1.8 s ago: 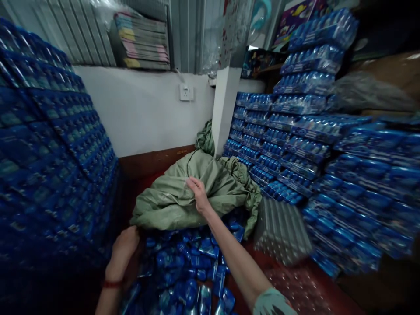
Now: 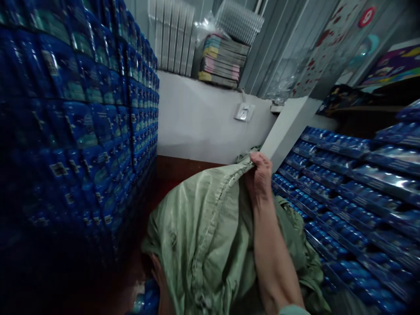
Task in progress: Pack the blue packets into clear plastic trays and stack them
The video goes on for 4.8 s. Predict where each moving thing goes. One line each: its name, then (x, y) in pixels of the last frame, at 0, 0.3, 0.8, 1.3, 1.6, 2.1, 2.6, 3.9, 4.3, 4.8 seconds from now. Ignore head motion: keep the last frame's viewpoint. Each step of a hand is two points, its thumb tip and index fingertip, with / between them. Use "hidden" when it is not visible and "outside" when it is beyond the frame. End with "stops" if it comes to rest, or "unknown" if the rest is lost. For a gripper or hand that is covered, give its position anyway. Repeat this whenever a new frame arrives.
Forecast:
green woven sack: (213, 236) (215, 235) (228, 212) (230, 214) (232, 209) (230, 205) (241, 205) (234, 209) stops
right hand: (251, 156)/(257, 168) (291, 156)/(292, 172) (276, 148)/(274, 155) (252, 175)/(252, 186) (259, 242)/(249, 198) (236, 207)/(238, 215) (293, 229)/(286, 217) unknown

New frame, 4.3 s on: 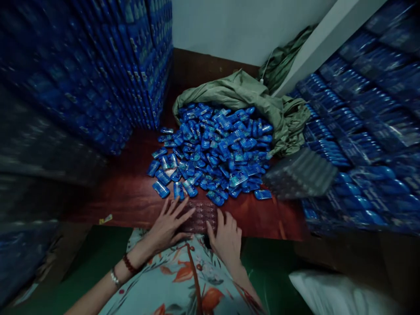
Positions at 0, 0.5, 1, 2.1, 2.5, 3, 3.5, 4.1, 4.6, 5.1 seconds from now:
clear plastic tray: (199, 217) (183, 195) (175, 199) stops
blue packet: hidden hidden (149, 186) (168, 191) (174, 194) (172, 183) stops
blue packet: hidden hidden (196, 183) (186, 177) (184, 195) (181, 185) stops
blue packet: hidden hidden hidden hidden hidden hidden (146, 181) (166, 191) (170, 188) (170, 191)
blue packet: hidden hidden hidden hidden hidden hidden (197, 179) (181, 196) (180, 191) (185, 192)
left hand: (189, 233)/(195, 208) (180, 208)/(186, 185) (158, 185)/(160, 185) (165, 198)/(171, 192) (166, 201)/(176, 196) (171, 191)/(178, 182) (149, 184)/(153, 178) (163, 196)/(170, 191) (162, 194)/(171, 190) (162, 199)/(171, 194)
right hand: (210, 221)/(216, 209) (191, 191)/(195, 177) (196, 187)/(196, 187) (189, 180)/(188, 178) (191, 198)/(188, 194) (186, 187)/(185, 182) (198, 183)/(195, 172) (192, 200)/(182, 193) (191, 195)/(182, 189) (190, 197)/(183, 192)

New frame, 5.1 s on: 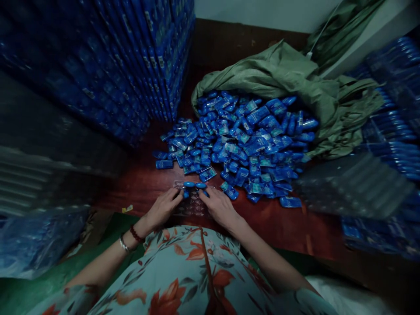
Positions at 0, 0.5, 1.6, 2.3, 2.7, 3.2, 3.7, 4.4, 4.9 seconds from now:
blue packet: (164, 164) (164, 164) (164, 199) (190, 199) (183, 195) stops
blue packet: hidden hidden (159, 156) (159, 156) (155, 157) (150, 179) (183, 201) stops
blue packet: hidden hidden (229, 191) (229, 191) (223, 192) (200, 208) (197, 204) stops
left hand: (177, 199)/(186, 194) (184, 195)/(193, 193) (162, 201)/(164, 196) (188, 207)/(193, 204) (166, 161)/(162, 152) (153, 180)/(152, 176) (178, 207)/(187, 200) (181, 208)/(190, 201) (191, 168)/(197, 165)
right hand: (206, 198)/(198, 192) (204, 197)/(198, 187) (209, 205)/(198, 197) (206, 207)/(198, 195) (228, 196)/(228, 189) (209, 214)/(202, 206) (204, 208)/(197, 204) (199, 209)/(193, 202) (208, 177)/(199, 171)

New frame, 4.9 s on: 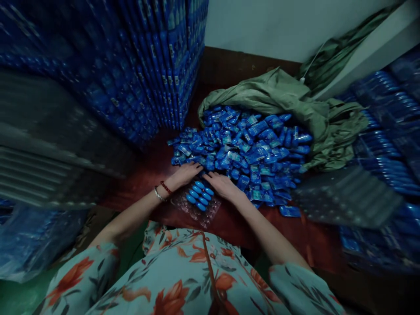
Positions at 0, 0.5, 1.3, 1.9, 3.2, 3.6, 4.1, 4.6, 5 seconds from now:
blue packet: hidden (173, 196) (188, 201) (191, 207) (187, 205) stops
blue packet: (207, 178) (212, 217) (199, 206) (202, 211) (199, 208) stops
blue packet: hidden hidden hidden hidden (165, 186) (189, 219) (193, 218) (188, 216) (186, 212)
blue packet: hidden hidden hidden hidden (222, 180) (229, 213) (211, 220) (202, 217) (198, 213)
left hand: (196, 172)/(201, 170) (173, 198)/(176, 194) (180, 210)/(190, 201) (186, 215)/(193, 215) (169, 190)/(173, 179) (177, 218)/(182, 217) (192, 221)/(197, 213) (179, 223)/(189, 213) (183, 220)/(193, 212)
right hand: (211, 182)/(203, 176) (215, 219)/(214, 212) (205, 215)/(196, 208) (207, 220)/(198, 210) (221, 183)/(216, 178) (228, 217)/(228, 206) (217, 224)/(213, 216) (208, 222)/(200, 214) (206, 220)/(196, 212)

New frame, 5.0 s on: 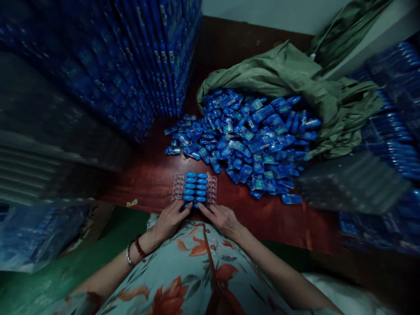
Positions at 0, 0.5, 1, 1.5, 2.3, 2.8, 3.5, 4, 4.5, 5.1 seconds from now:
blue packet: (173, 151) (173, 151) (171, 152) (163, 180) (179, 172) stops
blue packet: hidden (216, 166) (219, 167) (214, 179) (214, 177) (213, 176) (213, 181) stops
blue packet: hidden hidden hidden hidden hidden hidden (180, 146) (162, 162) (175, 181) (179, 180)
blue packet: hidden hidden hidden hidden hidden hidden (209, 155) (207, 152) (214, 187) (212, 188)
left hand: (184, 213)/(194, 204) (173, 189)/(177, 178) (172, 152)/(170, 151) (163, 182)/(161, 175) (171, 176)/(181, 170) (172, 179)/(180, 177) (184, 153)/(184, 145) (158, 167)/(161, 162) (166, 190)/(174, 180) (178, 187)/(185, 184)
right hand: (208, 212)/(197, 204) (219, 189)/(213, 182) (222, 171)/(219, 166) (222, 181)/(215, 175) (221, 180)/(214, 172) (227, 182)/(212, 175) (207, 160)/(209, 157) (212, 159)/(210, 150) (222, 195)/(214, 186) (219, 194)/(207, 186)

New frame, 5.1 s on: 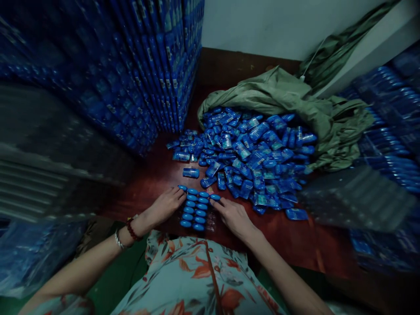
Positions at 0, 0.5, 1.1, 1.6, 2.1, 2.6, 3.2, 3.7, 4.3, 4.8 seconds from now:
blue packet: (191, 172) (193, 174) (162, 203) (177, 201) stops
blue packet: (208, 181) (205, 183) (230, 217) (213, 210) (213, 202) stops
blue packet: hidden hidden (205, 176) (205, 176) (205, 176) (205, 175) (165, 212) (175, 210) (175, 205) (174, 204)
blue packet: hidden hidden (217, 182) (217, 182) (217, 182) (215, 182) (217, 216) (213, 212) (214, 204) (211, 203)
left hand: (180, 202)/(187, 198) (193, 174)/(199, 168) (158, 204)/(162, 198) (171, 208)/(182, 200) (173, 201)/(181, 195) (205, 177)/(207, 171) (160, 214)/(161, 206) (172, 216)/(183, 210) (170, 211)/(181, 202) (170, 211)/(181, 202)
right hand: (222, 210)/(209, 200) (210, 181)/(202, 180) (234, 222)/(231, 211) (217, 217)/(208, 211) (226, 203)/(219, 194) (217, 181)/(213, 180) (223, 223)/(219, 214) (221, 220)/(206, 211) (224, 210)/(212, 203) (222, 211)/(210, 203)

